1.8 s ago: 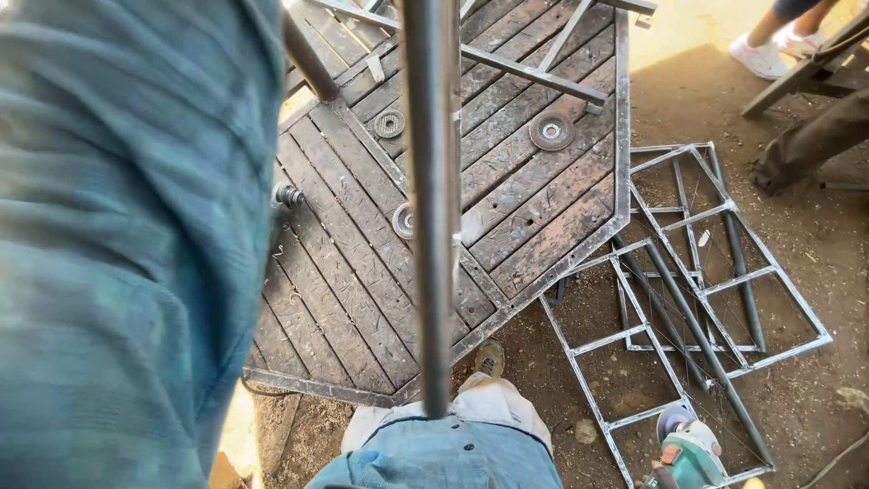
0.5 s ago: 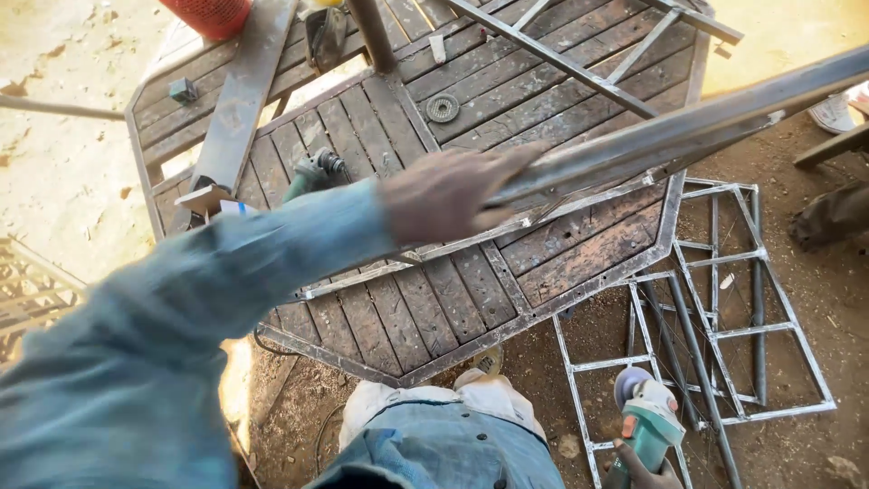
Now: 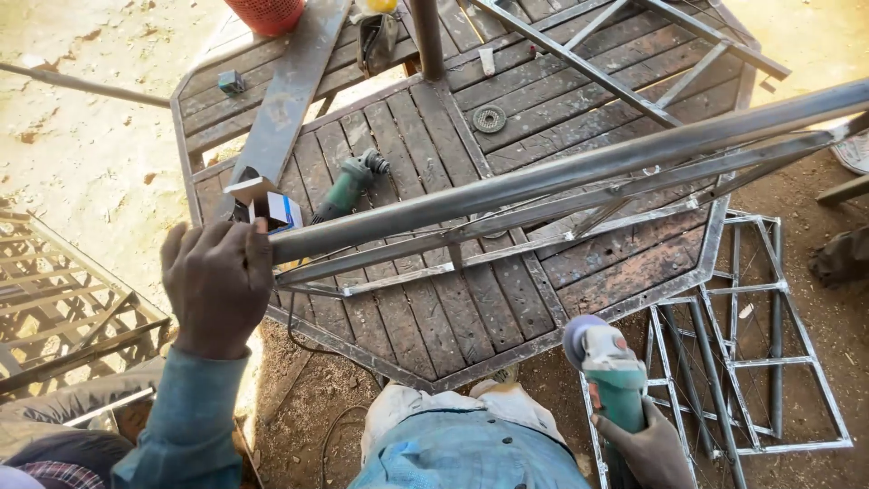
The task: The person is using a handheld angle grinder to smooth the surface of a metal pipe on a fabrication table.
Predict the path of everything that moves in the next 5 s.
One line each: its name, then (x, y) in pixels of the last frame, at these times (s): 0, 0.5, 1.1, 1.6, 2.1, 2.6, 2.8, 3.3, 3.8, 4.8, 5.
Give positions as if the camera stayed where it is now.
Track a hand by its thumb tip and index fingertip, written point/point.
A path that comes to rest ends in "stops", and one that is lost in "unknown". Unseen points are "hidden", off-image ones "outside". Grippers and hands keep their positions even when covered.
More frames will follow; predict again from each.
welded metal frame with round pipe: (557, 179) (451, 183) (399, 199) (356, 199) (350, 202) (339, 210) stops
green and black angle grinder with sanding disc: (619, 394) (491, 341) (392, 320) (355, 321) (339, 323) (345, 317) (351, 318) (342, 318) (343, 325) (368, 320) (391, 316)
left hand: (261, 224)/(261, 242) (191, 215)/(218, 227) (205, 225)/(205, 189) (197, 219)/(210, 179) (208, 220)/(210, 179) (209, 225)/(208, 181) (209, 223)/(207, 181) (215, 227)/(216, 184) (217, 229)/(216, 186) (214, 226)/(210, 182) (215, 229)/(217, 187)
right hand: (592, 420)/(615, 406) (468, 383)/(498, 324) (379, 359)/(396, 305) (336, 359)/(366, 303) (307, 362)/(354, 301) (314, 352)/(361, 299) (322, 352)/(368, 303) (310, 353)/(358, 303) (311, 359)/(358, 306) (328, 354)/(377, 304) (353, 346)/(394, 324)

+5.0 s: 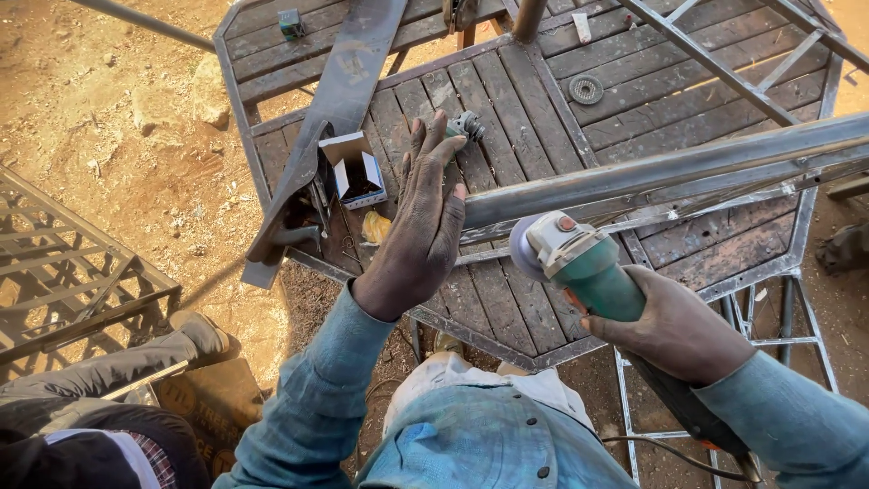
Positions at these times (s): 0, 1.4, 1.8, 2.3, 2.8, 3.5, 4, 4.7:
green and black angle grinder with sanding disc: (611, 292) (613, 298) (561, 306) (648, 295) (647, 298) (664, 303) (674, 299) (683, 296)
left hand: (457, 192)/(465, 142) (458, 199)/(472, 153) (458, 200)/(471, 154) (460, 200)/(496, 192) (461, 208)/(498, 211) stops
right hand: (579, 324)/(596, 301) (582, 329)/(594, 306) (540, 343)/(560, 309) (614, 327)/(634, 301) (611, 327)/(621, 301) (628, 325)/(632, 304) (638, 320)/(645, 303) (648, 314)/(663, 309)

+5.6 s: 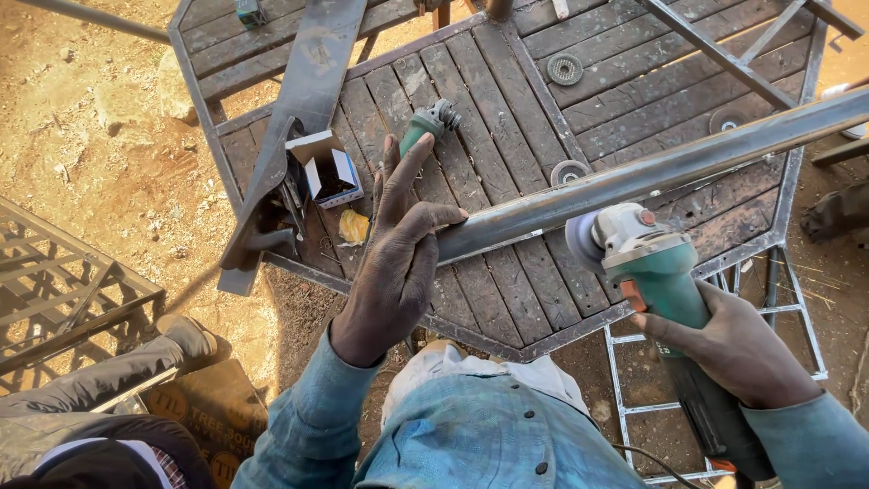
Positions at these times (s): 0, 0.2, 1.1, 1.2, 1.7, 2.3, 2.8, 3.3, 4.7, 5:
welded metal frame with round pipe: (645, 178) (650, 177) (668, 182) (668, 179) (679, 162) (676, 155) (677, 149) (681, 151) (685, 144) (688, 142)
green and black angle grinder with sanding disc: (672, 302) (685, 299) (681, 309) (680, 315) (612, 313) (608, 300) (586, 293) (578, 292) stops
left hand: (430, 224)/(464, 229) (432, 225)/(466, 230) (434, 241)/(460, 242) (434, 224)/(458, 234) (422, 204)/(453, 215) (418, 197)/(449, 210) stops
right hand: (640, 321)/(649, 311) (649, 316)/(663, 302) (640, 327)/(656, 316) (643, 330)/(661, 314) (574, 330)/(599, 306) (571, 299)/(600, 284) (552, 290)/(579, 273) (546, 294)/(568, 279) stops

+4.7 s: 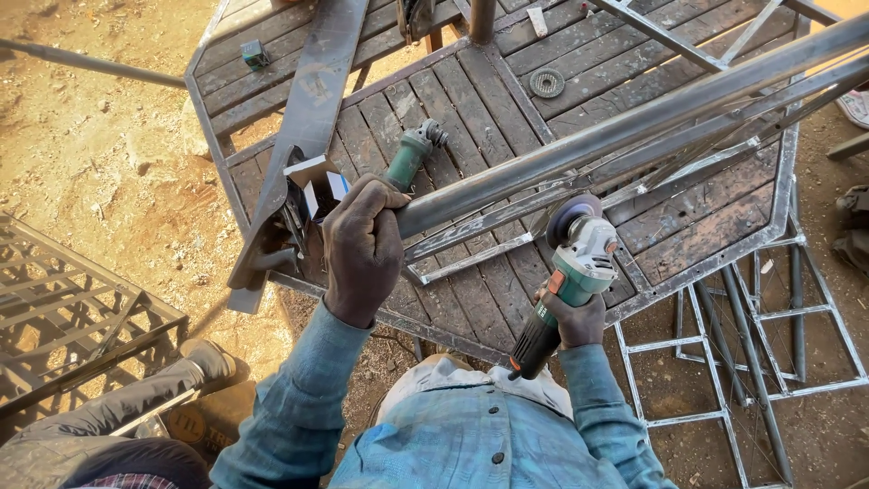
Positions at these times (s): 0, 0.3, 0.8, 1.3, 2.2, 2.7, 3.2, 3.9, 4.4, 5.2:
green and black angle grinder with sanding disc: (568, 291) (566, 292) (557, 295) (611, 294) (705, 249) (692, 239) (698, 242) stops
left hand: (379, 203)/(404, 212) (380, 202)/(406, 213) (380, 205)/(406, 213) (383, 208)/(410, 214) (390, 216)/(410, 223) stops
right hand: (534, 293)/(554, 279) (534, 294)/(555, 277) (523, 297)/(540, 281) (564, 298)/(592, 279) (683, 284)/(679, 256) (672, 274)/(666, 247) (675, 276)/(674, 252) (669, 275)/(673, 247) (672, 275)/(676, 253) (668, 277)/(670, 255)

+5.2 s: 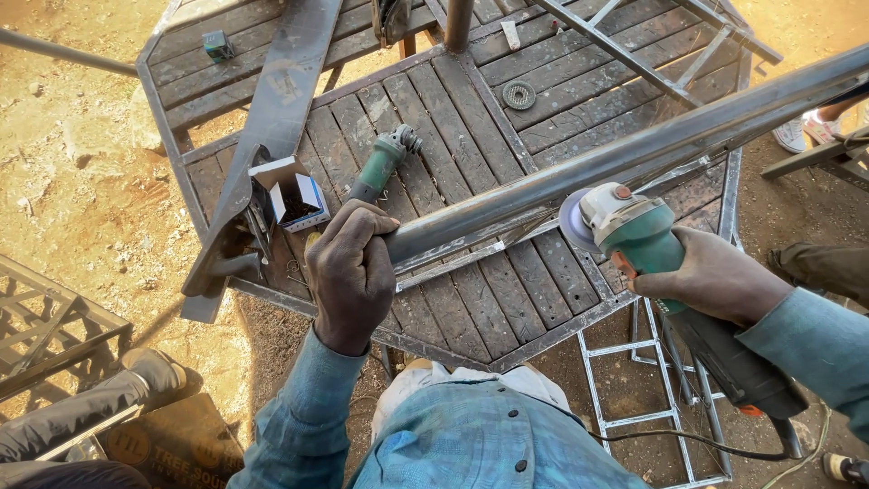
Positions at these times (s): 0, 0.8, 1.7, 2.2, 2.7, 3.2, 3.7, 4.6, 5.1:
welded metal frame with round pipe: (602, 167) (597, 161) (605, 163) (605, 163) (609, 162) (628, 152) (629, 151) (636, 147) (637, 142)
green and black angle grinder with sanding disc: (660, 258) (659, 258) (655, 253) (654, 251) (703, 233) (681, 231) (689, 226) (734, 209) (723, 212)
right hand: (634, 288)/(636, 266) (635, 290)/(639, 266) (632, 284)/(631, 257) (634, 282)/(638, 265) (678, 262)/(688, 249) (663, 264)/(661, 244) (673, 259)/(671, 239) (708, 240)/(716, 222) (703, 243)/(702, 223)

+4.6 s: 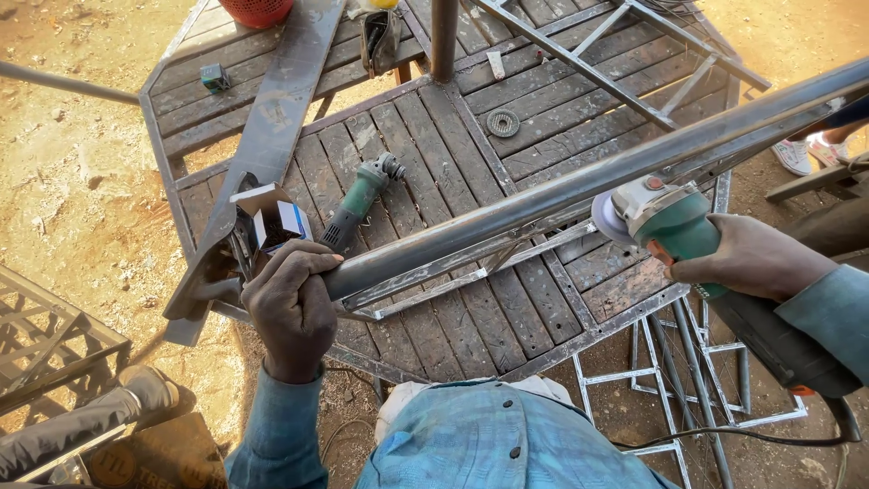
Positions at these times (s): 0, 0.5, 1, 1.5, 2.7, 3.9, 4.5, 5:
welded metal frame with round pipe: (570, 189) (573, 183) (575, 183) (578, 192) (613, 179) (612, 176) (618, 178) (627, 185)
green and black angle grinder with sanding disc: (697, 244) (684, 248) (656, 262) (699, 251) (736, 241) (711, 246) (706, 250) (741, 241)
left hand: (313, 268)/(339, 268) (312, 266)/(339, 266) (315, 267)/(340, 266) (314, 272)/(342, 270) (312, 273)/(340, 269) (313, 272)/(340, 271) (315, 274)/(343, 273) (318, 286)/(343, 281)
right hand: (670, 276)/(680, 257) (664, 279)/(666, 258) (636, 295)/(636, 271) (673, 278)/(678, 264) (709, 267)/(716, 255) (688, 276)/(691, 261) (683, 281)/(683, 264) (713, 268)/(714, 254)

